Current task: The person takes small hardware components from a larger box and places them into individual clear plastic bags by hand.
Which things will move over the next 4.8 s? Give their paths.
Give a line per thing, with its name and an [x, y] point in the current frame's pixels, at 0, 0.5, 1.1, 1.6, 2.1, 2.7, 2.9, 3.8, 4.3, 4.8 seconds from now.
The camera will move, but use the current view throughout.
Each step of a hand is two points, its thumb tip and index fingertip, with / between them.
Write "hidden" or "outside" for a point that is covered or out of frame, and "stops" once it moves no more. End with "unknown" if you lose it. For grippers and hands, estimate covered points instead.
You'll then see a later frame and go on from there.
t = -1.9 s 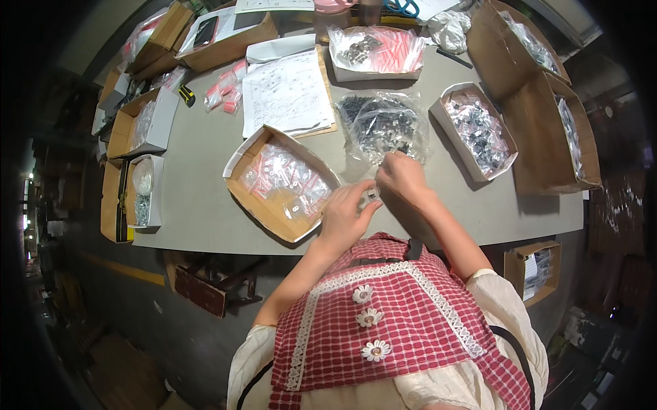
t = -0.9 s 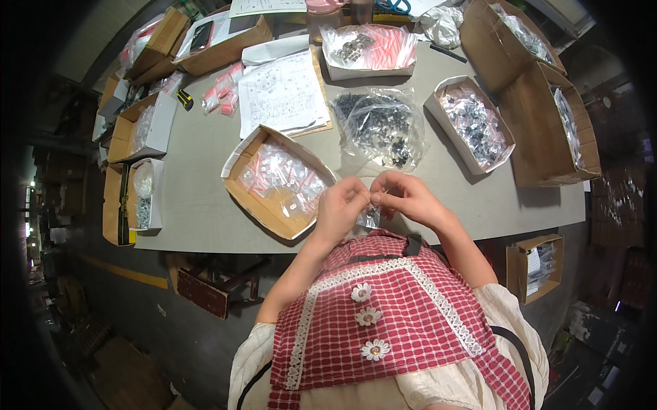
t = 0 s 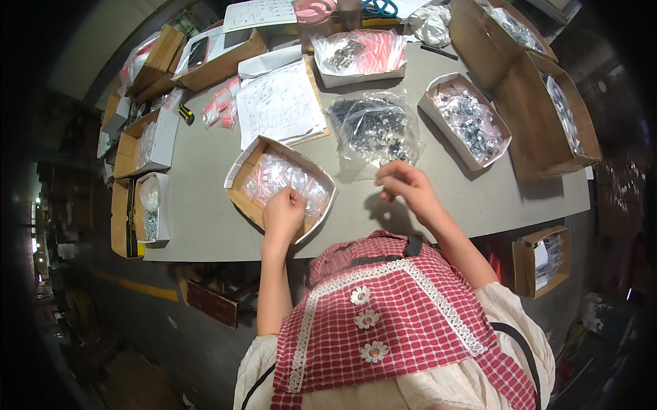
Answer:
small clear zip bag: [297, 200] [342, 209] [361, 222] [366, 198] [368, 207] [373, 213] [371, 216] [381, 189] [379, 196] [370, 203]
left hand: [300, 200]/[295, 203] [335, 202]/[326, 200] [363, 211]/[357, 218] [365, 209]/[362, 196] [387, 208]/[365, 208] [395, 224]/[390, 200] [395, 223]/[389, 201] [355, 169]/[375, 185] [368, 191]/[370, 189] [361, 193]/[359, 196]
right hand: [384, 182]/[379, 177] [354, 208]/[358, 210] [364, 211]/[372, 215] [378, 186]/[383, 190] [389, 177]/[392, 168] [383, 216]/[371, 201] [384, 219]/[370, 206] [395, 178]/[391, 176] [387, 190]/[384, 183] [376, 201]/[380, 198]

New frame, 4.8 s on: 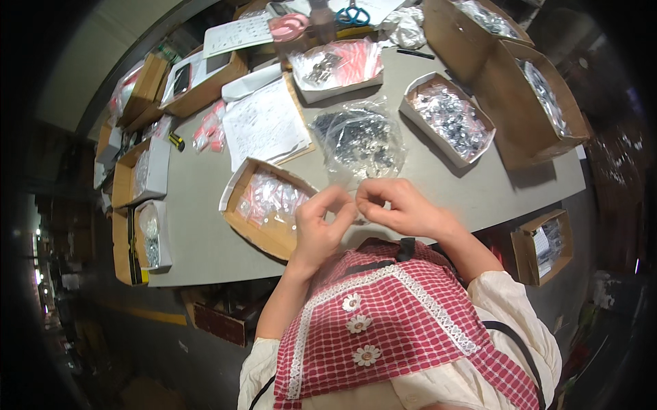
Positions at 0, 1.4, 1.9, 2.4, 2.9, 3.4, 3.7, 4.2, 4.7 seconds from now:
small clear zip bag: hidden hidden hidden hidden [295, 216] [302, 211] [330, 212] [365, 228] [373, 206]
left hand: [349, 203]/[347, 206] [296, 219]/[300, 214] [241, 231]/[241, 217] [277, 207]/[271, 200] [294, 211]/[291, 211] [292, 211]/[291, 205] [324, 209]/[319, 202] [364, 219]/[362, 226] [376, 213]/[371, 192]
right hand: [363, 209]/[368, 206] [231, 359]/[223, 353] [233, 397]/[226, 392] [284, 335]/[283, 326] [371, 230]/[365, 226] [314, 210]/[321, 207] [339, 213]/[344, 215] [370, 220]/[374, 226] [380, 204]/[383, 206]

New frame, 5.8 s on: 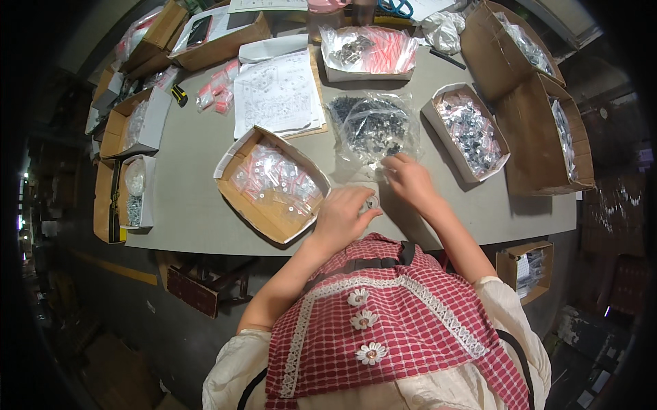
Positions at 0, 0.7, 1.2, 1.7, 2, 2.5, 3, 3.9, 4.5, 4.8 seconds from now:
small clear zip bag: [369, 204] [365, 198] [367, 193] [371, 191] [373, 195] [362, 207] [363, 205] [371, 213] [374, 214] [466, 149]
left hand: [376, 211]/[371, 194] [369, 207]/[364, 188] [370, 204]/[367, 187] [370, 192]/[369, 187] [376, 204]/[381, 194] [367, 218]/[365, 204] [368, 214]/[359, 195] [371, 192]/[370, 197] [374, 190]/[373, 194] [307, 181]/[296, 181]
right hand: [388, 173]/[386, 167] [379, 192]/[376, 184] [384, 195]/[382, 187] [386, 198]/[384, 190] [385, 194]/[383, 190] [376, 193]/[371, 183] [374, 203]/[368, 193] [380, 202]/[380, 187] [385, 197]/[386, 204] [449, 157]/[443, 160]

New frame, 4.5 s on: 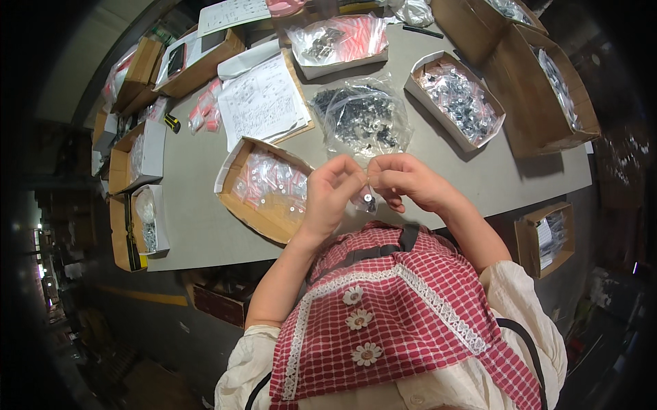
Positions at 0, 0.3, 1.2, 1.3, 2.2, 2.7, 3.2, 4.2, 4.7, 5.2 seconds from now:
small clear zip bag: [365, 199] [452, 115] hidden hidden hidden hidden hidden hidden hidden hidden
small clear zip bag: hidden hidden [321, 205] [327, 203] [357, 211] [368, 211] [382, 198] [366, 216] [371, 194] [376, 177]
left hand: [362, 175]/[362, 180] [302, 179]/[292, 181] [313, 200]/[308, 196] [317, 199]/[312, 195] [358, 199]/[360, 210] [370, 203]/[367, 211] [386, 207]/[382, 183] [376, 216]/[363, 203] [379, 196]/[370, 181] [376, 189]/[372, 171]
right hand: [372, 180]/[377, 187] [436, 128]/[431, 131] [330, 197]/[324, 192] [335, 196]/[329, 193] [362, 209]/[368, 212] [374, 202]/[380, 210] [385, 193]/[389, 199] [377, 165]/[367, 161] [400, 143]/[389, 144] [401, 169]/[386, 162]

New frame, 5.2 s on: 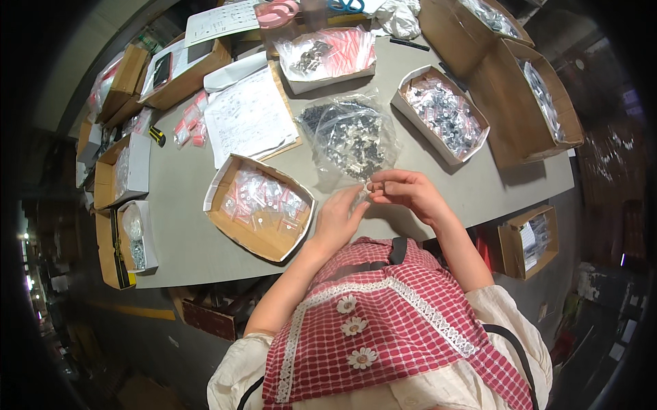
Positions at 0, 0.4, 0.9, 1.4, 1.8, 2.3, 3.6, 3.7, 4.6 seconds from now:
small clear zip bag: [364, 194] [367, 201] [360, 202] [263, 214] [277, 244] [311, 248] [338, 226] [335, 227] [355, 217]
small black screw: hidden [372, 208] [358, 225] [346, 239] [346, 239] [349, 243] hidden hidden hidden
left hand: [365, 205]/[360, 188] [370, 209]/[367, 189] [365, 207]/[359, 190] [268, 216]/[262, 198] [286, 249]/[278, 231] [317, 253]/[311, 234] [331, 222]/[332, 217] [329, 221]/[330, 220] [342, 211]/[340, 214]
right hand: [389, 186]/[375, 178] [388, 201]/[368, 189] [369, 200]/[374, 194] [370, 234]/[357, 212] [389, 241]/[384, 220] [359, 246]/[355, 236] [346, 226]/[350, 216] [341, 226]/[345, 217] [368, 213]/[369, 215]

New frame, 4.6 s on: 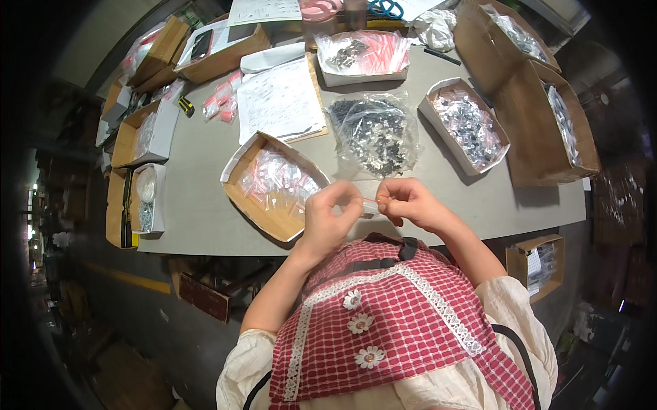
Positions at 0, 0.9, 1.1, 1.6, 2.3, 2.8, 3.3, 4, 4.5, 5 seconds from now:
small clear zip bag: hidden [316, 200] [332, 201] [351, 205] [374, 209] [366, 185] [355, 190] [362, 200] [381, 197] [365, 194]
left hand: [358, 199]/[355, 203] [318, 201]/[318, 187] [333, 206]/[330, 182] [342, 201]/[341, 199] [372, 203]/[372, 214] [366, 198]/[357, 193] [366, 202]/[354, 183] [371, 208]/[364, 193] [387, 207]/[381, 188] [372, 201]/[367, 184]
right hand: [383, 206]/[384, 207] [329, 198]/[328, 184] [336, 201]/[333, 186] [357, 199]/[359, 204] [376, 209]/[387, 212] [382, 188]/[393, 190] [383, 163]/[383, 163] [400, 179]/[400, 174] [407, 186]/[402, 174] [410, 188]/[414, 185]

